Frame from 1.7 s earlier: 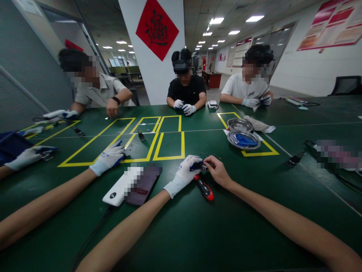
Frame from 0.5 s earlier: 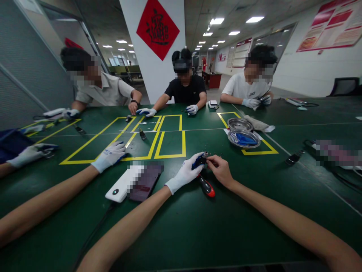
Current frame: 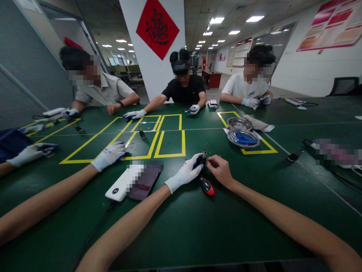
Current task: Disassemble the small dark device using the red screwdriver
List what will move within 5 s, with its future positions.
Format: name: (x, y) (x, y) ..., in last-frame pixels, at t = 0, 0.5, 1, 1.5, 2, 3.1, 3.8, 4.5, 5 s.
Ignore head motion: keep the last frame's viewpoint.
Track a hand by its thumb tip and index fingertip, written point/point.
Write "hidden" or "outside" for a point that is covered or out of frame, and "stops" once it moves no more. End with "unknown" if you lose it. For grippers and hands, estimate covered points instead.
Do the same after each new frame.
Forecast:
small dark device: (202, 160) (201, 159) (188, 149) (148, 136) hidden (146, 141) stops
small dark device: (292, 157) (292, 157) (292, 157) (292, 157) (292, 157) hidden (198, 174) stops
left hand: (203, 166)/(205, 155) (201, 165)/(203, 154) (193, 152)/(191, 146) (155, 140)/(150, 135) (154, 138)/(145, 132) (202, 190)/(204, 187) (200, 182)/(202, 172) stops

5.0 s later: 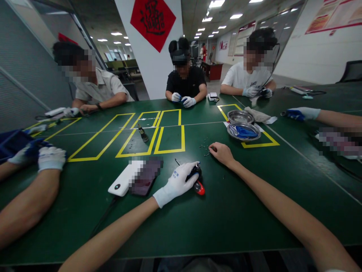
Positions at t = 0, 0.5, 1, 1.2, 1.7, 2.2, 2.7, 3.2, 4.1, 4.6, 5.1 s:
small dark device: (196, 169) (195, 170) (196, 166) (196, 159) (202, 159) (203, 154) stops
left hand: (197, 176)/(199, 164) (198, 176)/(199, 164) (198, 171)/(200, 165) (200, 160)/(201, 156) (207, 166)/(207, 159) (208, 162)/(208, 155) (208, 162)/(208, 155) (208, 163)/(208, 156) (207, 162)/(206, 155) (207, 160)/(205, 152) (205, 159)/(204, 153)
right hand: (211, 149)/(210, 149) (207, 150)/(206, 150) (208, 150)/(206, 151) (208, 157)/(205, 157) (208, 157)/(207, 155) (208, 156)/(207, 155) (208, 157)/(206, 155) (208, 159)/(204, 157) (209, 155)/(208, 156) (209, 156)/(207, 157) (208, 160)/(202, 157)

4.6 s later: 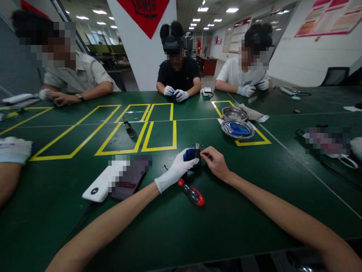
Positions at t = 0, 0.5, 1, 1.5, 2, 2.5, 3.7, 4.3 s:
small dark device: (197, 153) (195, 151) (189, 147) (188, 148) (189, 148) (194, 149) stops
left hand: (200, 160)/(198, 151) (198, 158)/(197, 151) (193, 152)/(192, 147) (193, 153)/(190, 146) (192, 153)/(190, 146) (195, 155)/(192, 145) stops
right hand: (202, 155)/(200, 155) (201, 159)/(195, 156) (208, 142)/(206, 141) (201, 142)/(200, 143) (198, 143)/(199, 143) (198, 150)/(197, 151) stops

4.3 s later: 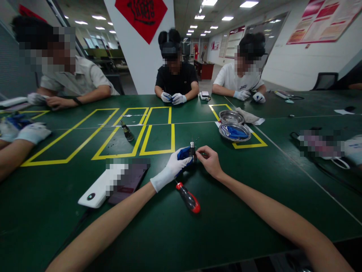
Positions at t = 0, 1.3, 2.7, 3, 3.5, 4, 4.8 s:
small dark device: (192, 151) (189, 150) (188, 149) (190, 150) (189, 150) (190, 150) (182, 148)
left hand: (193, 158)/(191, 149) (192, 156)/(190, 147) (189, 153)/(188, 145) (189, 153)/(190, 147) (190, 153)/(190, 149) (190, 154)/(190, 149) (187, 151)/(184, 146)
right hand: (198, 153)/(196, 154) (196, 159)/(190, 154) (195, 150)/(193, 151) (196, 150)/(193, 151) (195, 154)/(191, 153) (196, 155)/(192, 154) (185, 210)/(181, 184)

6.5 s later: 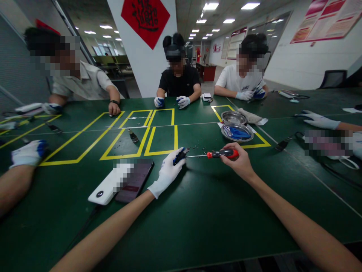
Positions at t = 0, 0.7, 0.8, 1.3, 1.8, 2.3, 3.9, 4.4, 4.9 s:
red and black screwdriver: (218, 154) (222, 151) (221, 152) (221, 153) (223, 152) (222, 154) (215, 160) (210, 164) (209, 175)
small dark device: (182, 155) (183, 156) (184, 157) (186, 159) (185, 159) (185, 161) (134, 140) stops
left hand: (184, 160)/(183, 148) (183, 161)/(185, 150) (184, 161)/(186, 150) (187, 164)/(189, 154) (185, 164)/(187, 153) (186, 164)/(188, 155) (140, 146)/(132, 142) (146, 144)/(134, 128) (212, 185)/(215, 172)
right hand: (222, 156)/(225, 148) (227, 152)/(229, 146) (225, 153)/(228, 147) (226, 151)/(228, 146) (228, 152)/(232, 145) (226, 156)/(232, 148) (218, 160)/(221, 155) (212, 167)/(215, 160) (242, 148)/(243, 143)

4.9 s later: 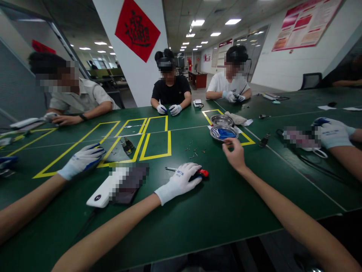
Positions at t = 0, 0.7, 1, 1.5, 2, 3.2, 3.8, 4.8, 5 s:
red and black screwdriver: (198, 172) (185, 185) stops
small dark device: (265, 141) (233, 151) (182, 164) (177, 157) (177, 154) (185, 151) (185, 151) (185, 152) (180, 146)
left hand: (200, 180)/(203, 168) (191, 175)/(191, 164) (188, 171)/(187, 160) (180, 162)/(180, 151) (181, 158)/(181, 152) (189, 155)/(187, 151) (190, 155)/(188, 151) (189, 155)/(187, 152) (183, 149)/(182, 148)
right hand: (225, 146)/(225, 141) (227, 155)/(230, 150) (197, 162)/(195, 155) (187, 148)/(187, 148) (185, 149)/(184, 149) (189, 151)/(188, 151) (190, 150)/(189, 148) (190, 150)/(188, 148) (192, 147)/(190, 146)

